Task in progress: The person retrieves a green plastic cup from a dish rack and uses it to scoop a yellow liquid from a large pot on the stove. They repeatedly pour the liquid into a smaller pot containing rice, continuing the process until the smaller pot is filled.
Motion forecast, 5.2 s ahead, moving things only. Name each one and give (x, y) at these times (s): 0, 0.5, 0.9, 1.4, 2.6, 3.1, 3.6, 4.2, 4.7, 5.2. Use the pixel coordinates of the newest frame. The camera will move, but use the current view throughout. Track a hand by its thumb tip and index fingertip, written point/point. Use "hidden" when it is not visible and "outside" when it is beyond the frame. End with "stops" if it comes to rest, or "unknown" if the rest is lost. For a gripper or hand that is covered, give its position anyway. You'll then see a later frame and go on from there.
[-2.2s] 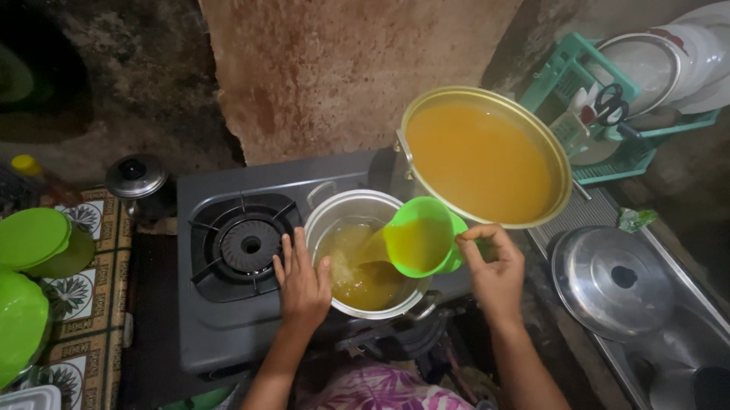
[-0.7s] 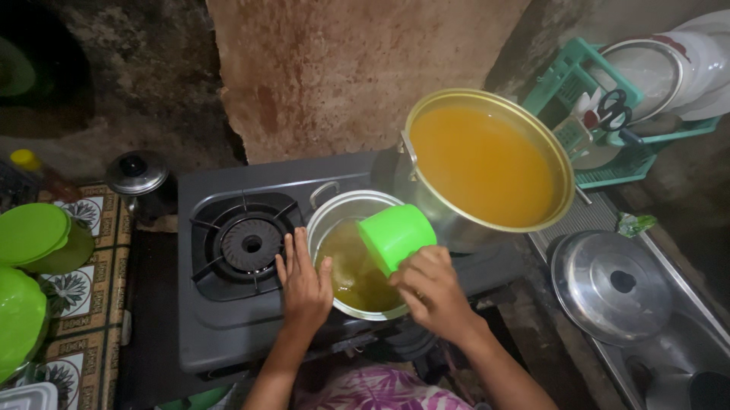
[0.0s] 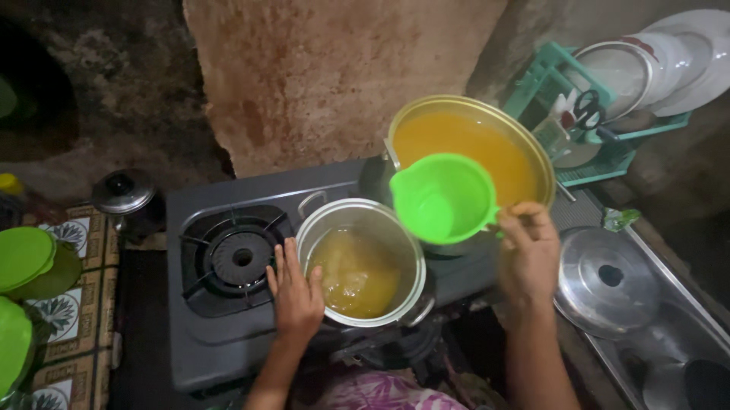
green plastic cup: (443, 199) (522, 170) (482, 181) (474, 190) (466, 217) (432, 242) (427, 246) (424, 245) (416, 248) (397, 256)
left hand: (317, 270)/(288, 242) (317, 269)/(289, 242) (318, 269)/(290, 241) (320, 274)/(293, 246) (303, 271)/(287, 245) (285, 274)/(284, 248) stops
right hand: (501, 217)/(511, 211) (508, 196)/(507, 191) (490, 194)/(491, 189) (519, 184)/(525, 177) (528, 224)/(536, 219) (489, 243)/(499, 237) (478, 242)/(489, 238) (471, 242)/(479, 239) (457, 250)/(460, 246) (425, 260)/(427, 260)

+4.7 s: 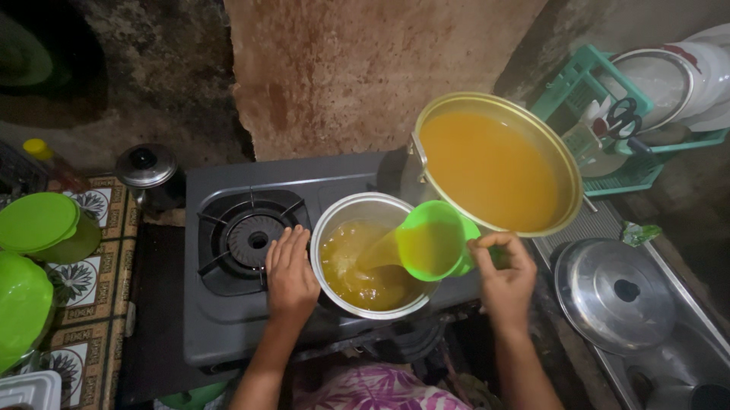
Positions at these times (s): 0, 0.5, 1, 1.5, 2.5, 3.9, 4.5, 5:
green plastic cup: (435, 240) (416, 247) (397, 252) (384, 254) (538, 172) (518, 183) (483, 214) (447, 234)
right hand: (477, 246)/(480, 243) (445, 254)/(446, 254) (407, 277)/(410, 281) (410, 274)/(413, 273) (527, 195)/(526, 185) (577, 192)/(587, 185) (547, 228)/(558, 216) (506, 245)/(516, 233)

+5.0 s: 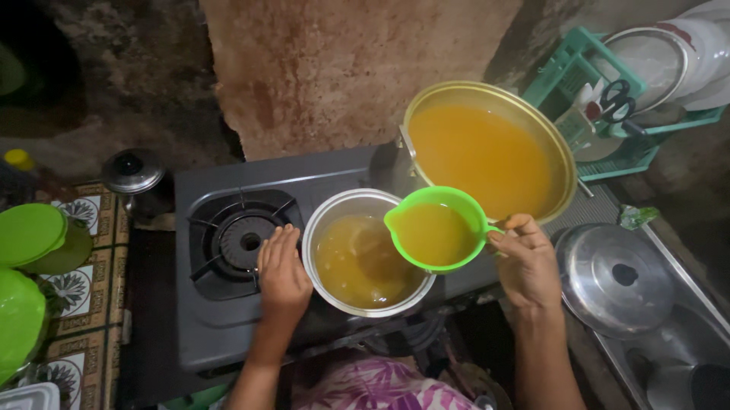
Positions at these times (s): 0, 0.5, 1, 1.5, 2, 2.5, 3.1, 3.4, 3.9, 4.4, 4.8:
green plastic cup: (437, 229) (434, 232) (433, 231) (430, 230) (429, 229) (426, 229) (425, 230) (423, 230) (420, 231) (415, 232) (411, 235)
right hand: (497, 237)/(507, 225) (488, 238)/(502, 227) (485, 237)/(498, 225) (480, 236)/(495, 224) (477, 233)/(492, 223) (471, 234)/(486, 226) (466, 236)/(480, 228) (464, 237)/(476, 229) (458, 238)/(469, 232) (448, 241)/(458, 236) (443, 244)/(451, 241)

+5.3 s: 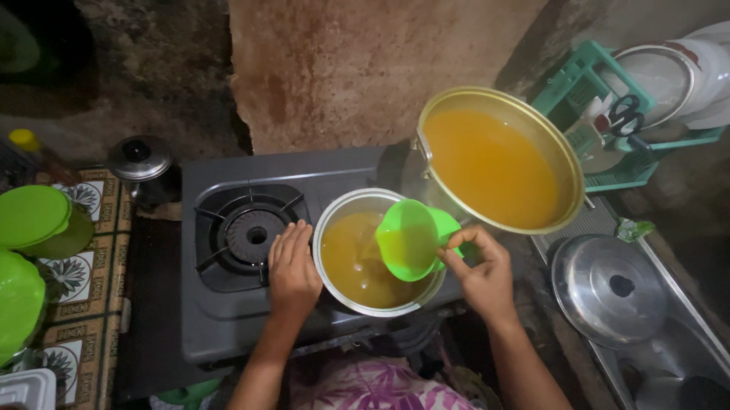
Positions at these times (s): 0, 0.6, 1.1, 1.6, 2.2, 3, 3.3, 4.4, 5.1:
green plastic cup: (415, 238) (405, 239) (389, 236) (379, 255) (541, 173) (493, 189) (490, 177) (446, 246) (439, 248)
right hand: (442, 252)/(451, 247) (420, 260)/(429, 256) (391, 282)/(392, 277) (416, 267)/(413, 255) (535, 191)/(539, 184) (520, 181)/(519, 177) (540, 178)/(542, 172) (506, 262)/(517, 249) (482, 262)/(497, 255)

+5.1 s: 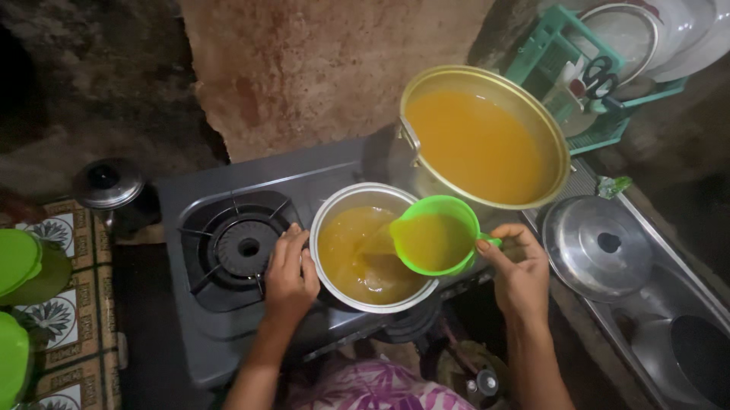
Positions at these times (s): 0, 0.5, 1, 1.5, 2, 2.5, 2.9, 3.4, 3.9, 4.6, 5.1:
green plastic cup: (436, 236) (429, 233) (429, 230) (426, 231) (428, 230) (422, 232) (415, 236) (407, 238) (404, 228) (388, 234) (500, 152)
right hand: (480, 244)/(493, 235) (473, 240)/(485, 231) (470, 239)/(480, 229) (463, 243)/(471, 235) (460, 243)/(468, 239) (454, 248)/(458, 243) (441, 253)/(445, 250) (424, 260)/(424, 260) (413, 267)/(412, 264) (415, 257)/(421, 251) (551, 179)/(561, 172)

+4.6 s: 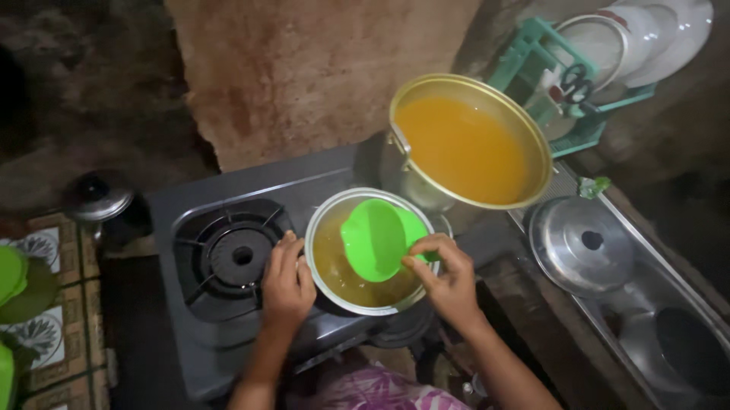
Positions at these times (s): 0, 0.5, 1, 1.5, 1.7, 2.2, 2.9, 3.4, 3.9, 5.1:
green plastic cup: (382, 239) (487, 158) (528, 149) (486, 164) (475, 173) (477, 156) (455, 217) (430, 240) (424, 243) (426, 238)
right hand: (409, 261)/(414, 255) (535, 183)/(544, 175) (516, 170)/(521, 157) (491, 172)/(492, 164) (491, 162)/(491, 157) (527, 155)/(532, 147) (520, 219)/(527, 212) (480, 246)/(490, 240) (468, 247)/(478, 244) (458, 245)/(462, 246)

